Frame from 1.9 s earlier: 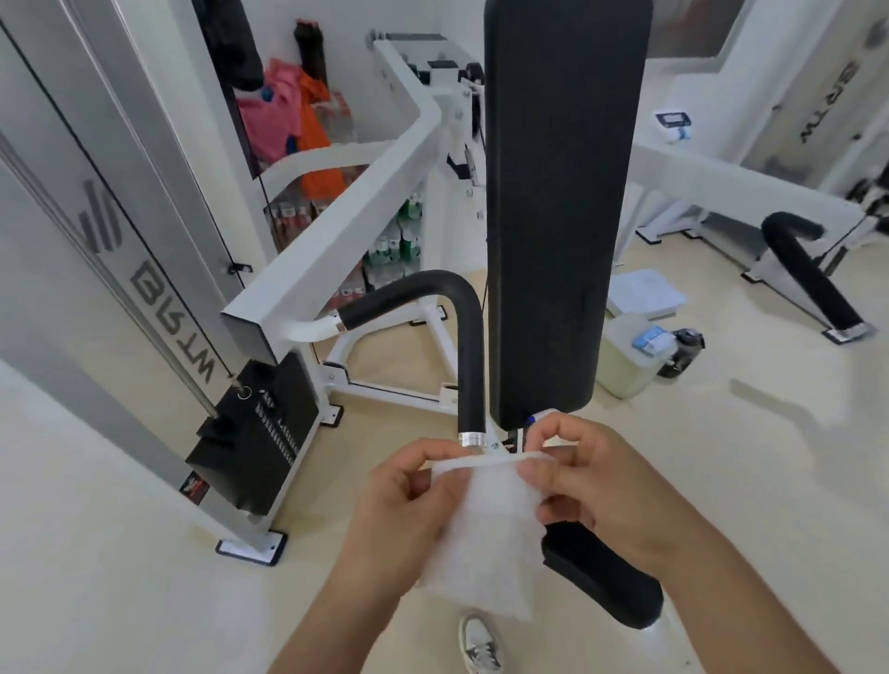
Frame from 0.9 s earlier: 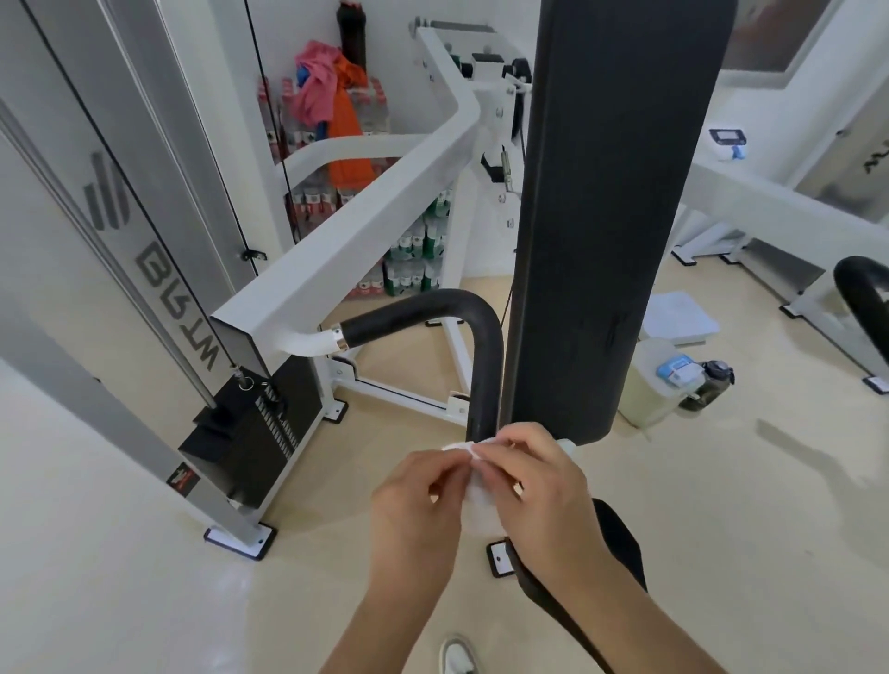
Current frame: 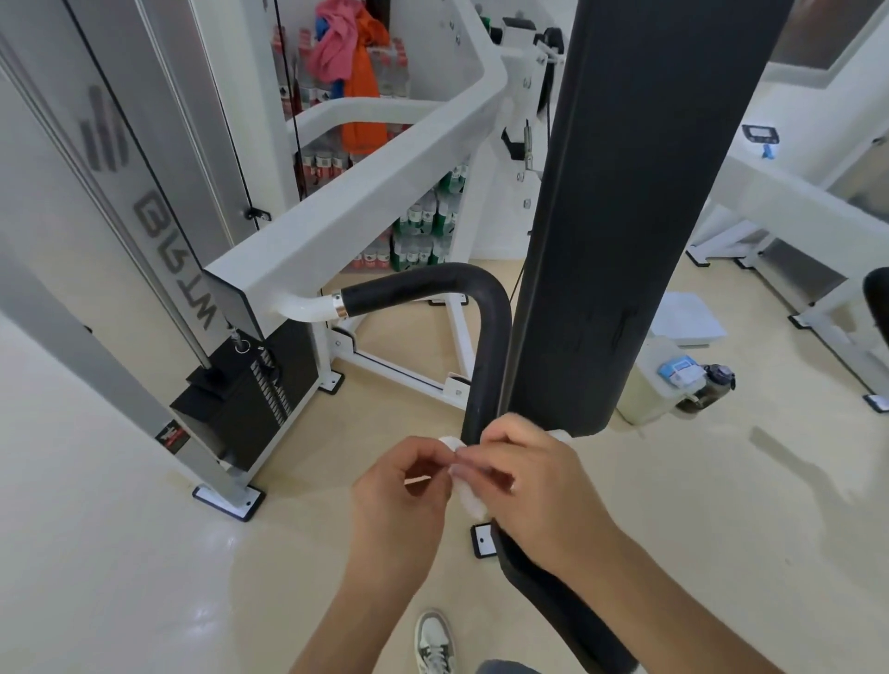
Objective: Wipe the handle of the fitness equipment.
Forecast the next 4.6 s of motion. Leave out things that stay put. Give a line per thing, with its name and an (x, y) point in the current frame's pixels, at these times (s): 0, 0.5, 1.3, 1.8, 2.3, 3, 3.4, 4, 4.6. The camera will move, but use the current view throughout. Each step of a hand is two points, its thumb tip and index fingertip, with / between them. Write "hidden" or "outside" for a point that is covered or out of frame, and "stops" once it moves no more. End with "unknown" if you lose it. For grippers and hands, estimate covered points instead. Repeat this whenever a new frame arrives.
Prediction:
white wet wipe: (463, 479) (465, 405) (465, 407) (461, 435) (459, 440) (464, 360) (491, 390) (499, 342) (489, 342)
left hand: (448, 472)/(458, 462) (465, 471)/(474, 430) (463, 460)/(459, 415) (462, 481)/(462, 448) (473, 478)/(476, 464) (466, 443)/(473, 381) (464, 392)/(477, 380) (498, 346)/(491, 343) (485, 379)/(499, 347)
right hand: (453, 465)/(451, 462) (480, 397)/(477, 404) (480, 416)/(468, 416) (467, 427)/(464, 425) (470, 430)/(465, 431) (476, 349)/(472, 356) (492, 398)/(491, 374) (515, 351)/(511, 336) (490, 353)/(494, 339)

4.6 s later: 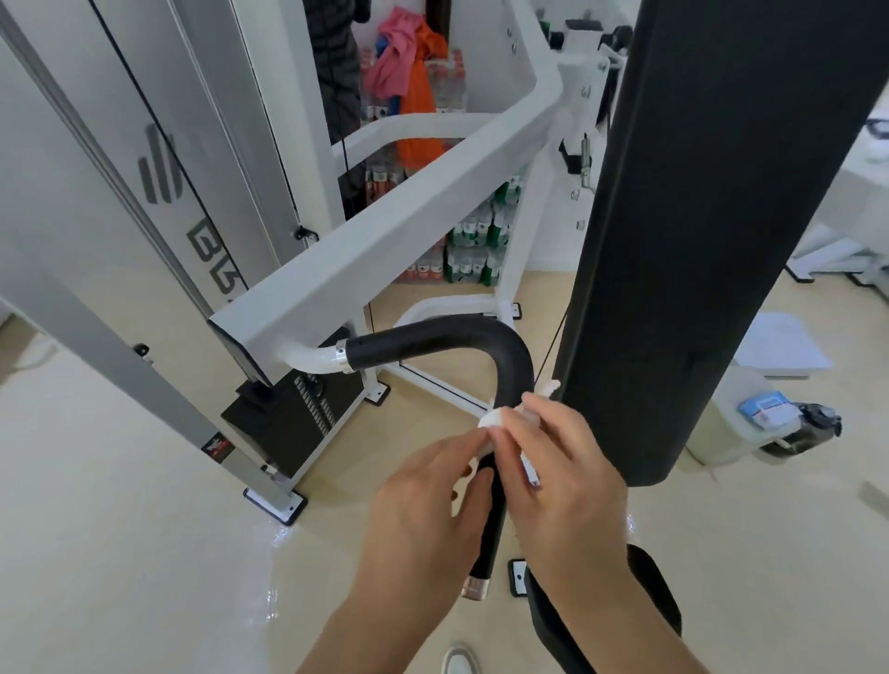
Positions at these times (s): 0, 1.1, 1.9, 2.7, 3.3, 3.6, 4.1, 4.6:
white wet wipe: (500, 418) (466, 322) (441, 333) (383, 339) (370, 353) (332, 376) (345, 420) (343, 360)
left hand: (492, 465)/(511, 427) (469, 371)/(483, 342) (434, 338)/(431, 323) (373, 350)/(377, 337) (353, 364)/(359, 342) (322, 358)/(337, 362) (334, 412)/(353, 403) (335, 388)/(361, 375)
right hand: (501, 432)/(508, 412) (472, 332)/(459, 343) (460, 336)/(440, 339) (456, 364)/(449, 329) (418, 357)/(399, 321) (355, 387)/(359, 333) (335, 417)/(325, 400) (348, 380)/(336, 361)

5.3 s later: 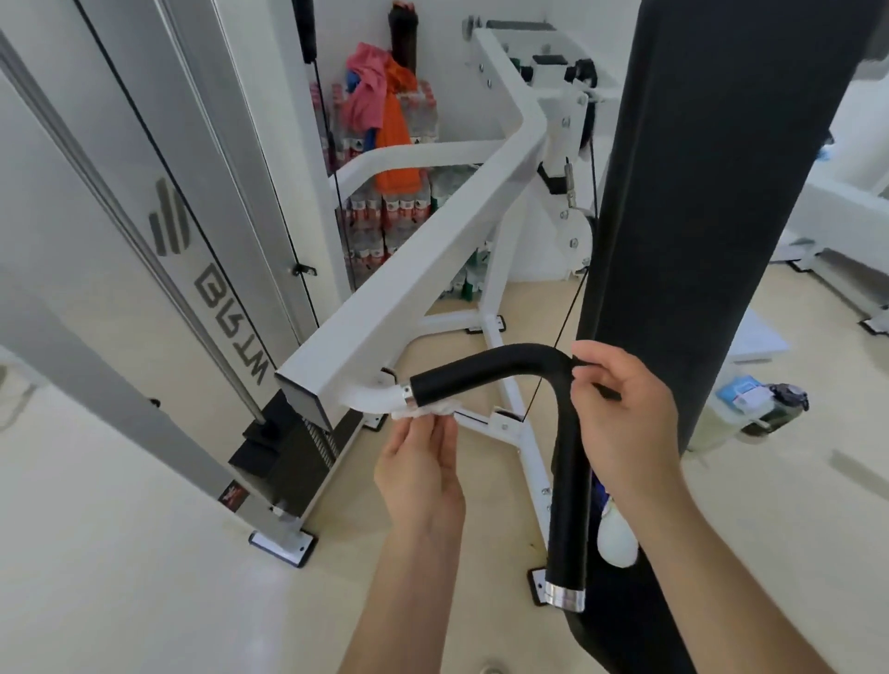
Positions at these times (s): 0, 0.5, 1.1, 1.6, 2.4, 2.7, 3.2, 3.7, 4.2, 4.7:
white wet wipe: (428, 410) (464, 402) (547, 417) (545, 465) (539, 558) (537, 579) (542, 604) (637, 628) outside hidden
left hand: (434, 414)/(432, 395) (470, 394)/(465, 374) (556, 403)/(581, 398) (556, 449)/(584, 456) (535, 552)/(562, 592) (536, 570)/(553, 607) (525, 589)/(530, 611) (614, 615)/(643, 622) outside outside
right hand: (578, 379)/(569, 343) (586, 387)/(568, 357) (598, 372)/(569, 349) (589, 431)/(579, 377) (607, 495)/(584, 447) (609, 515)/(585, 467) (601, 570)/(582, 511) (629, 613)/(604, 563) outside unknown

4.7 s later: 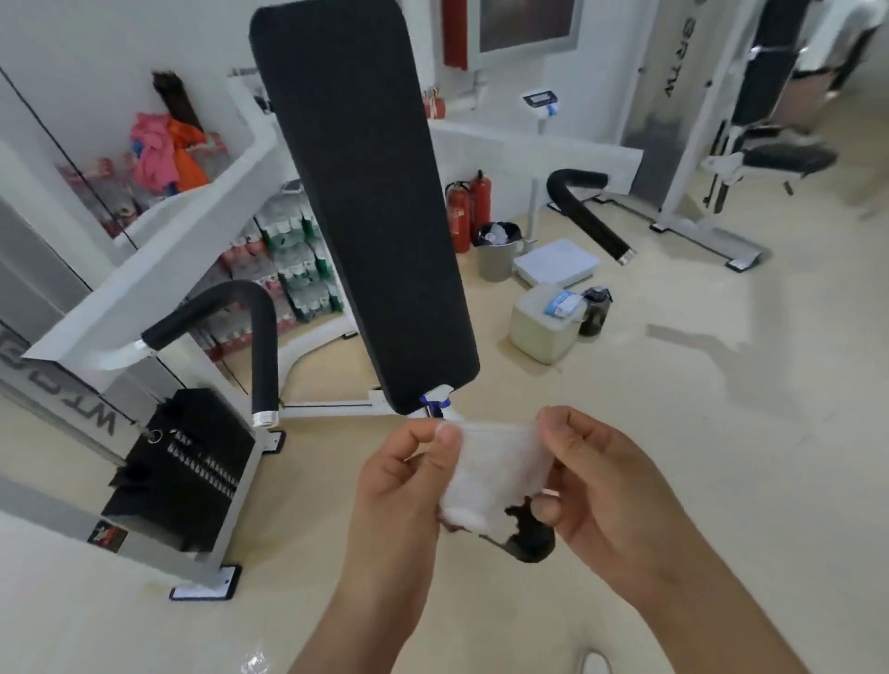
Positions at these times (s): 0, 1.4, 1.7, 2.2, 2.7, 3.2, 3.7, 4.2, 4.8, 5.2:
white wet wipe: (493, 477) outside outside outside outside (876, 33) (874, 25) (871, 31) stops
left hand: (455, 431)/(476, 443) outside outside outside (877, 75)/outside (853, 34)/(863, 24) (877, 26)/(877, 15) (881, 24)/(875, 21) (876, 28)/(867, 30) (873, 34)/(874, 32)
right hand: (532, 419)/(539, 459) outside outside outside outside outside (880, 23)/(875, 20) (879, 29)/(866, 35) (869, 33)/(872, 28) (873, 36)/(875, 27)

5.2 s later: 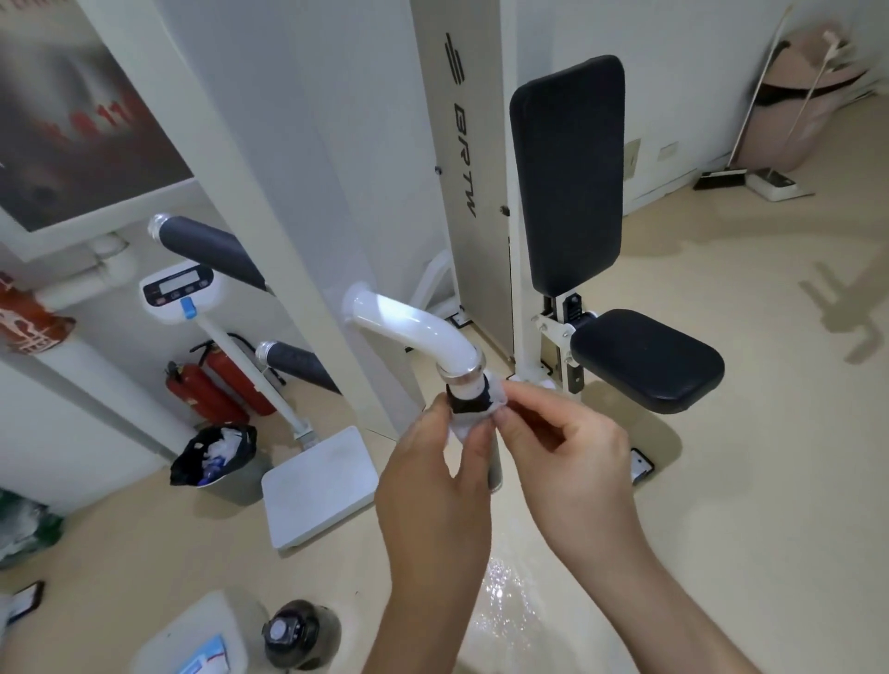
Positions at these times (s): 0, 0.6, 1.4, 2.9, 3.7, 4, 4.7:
white wet wipe: (476, 414) (476, 418) (476, 417) (478, 436) (508, 497) (476, 473) (498, 493)
left hand: (489, 412)/(494, 401) (469, 439)/(485, 430) (451, 420)/(449, 396) (514, 418)/(499, 434) (502, 489)/(512, 472) (472, 495)/(458, 482) (475, 471)/(465, 466)
right hand: (500, 407)/(481, 393) (481, 427)/(481, 389) (454, 429)/(455, 393) (485, 382)/(477, 354) (504, 508)/(482, 502) (492, 483)/(472, 445) (505, 512)/(479, 498)

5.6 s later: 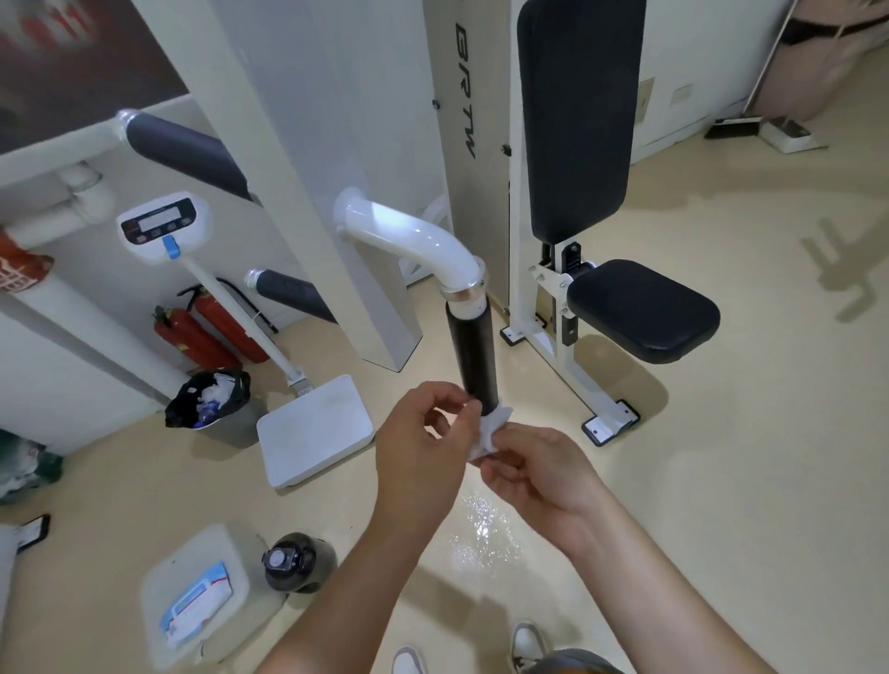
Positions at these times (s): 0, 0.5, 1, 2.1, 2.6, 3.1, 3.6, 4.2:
white wet wipe: (489, 429) (463, 415) (462, 411) (173, 502) (73, 505) (131, 374) (198, 378) (342, 308)
left hand: (479, 400)/(474, 400) (452, 410)/(460, 402) (466, 410)/(466, 402) (137, 522)/(154, 528) (81, 520)/(67, 455) (107, 346)/(130, 385) (233, 356)/(244, 358) (330, 320)/(335, 314)
right hand: (485, 448)/(474, 447) (491, 405)/(476, 405) (498, 399)/(478, 399) (169, 410)/(159, 425) (107, 439)/(139, 425) (202, 368)/(174, 349) (205, 356)/(199, 331) (305, 326)/(315, 308)

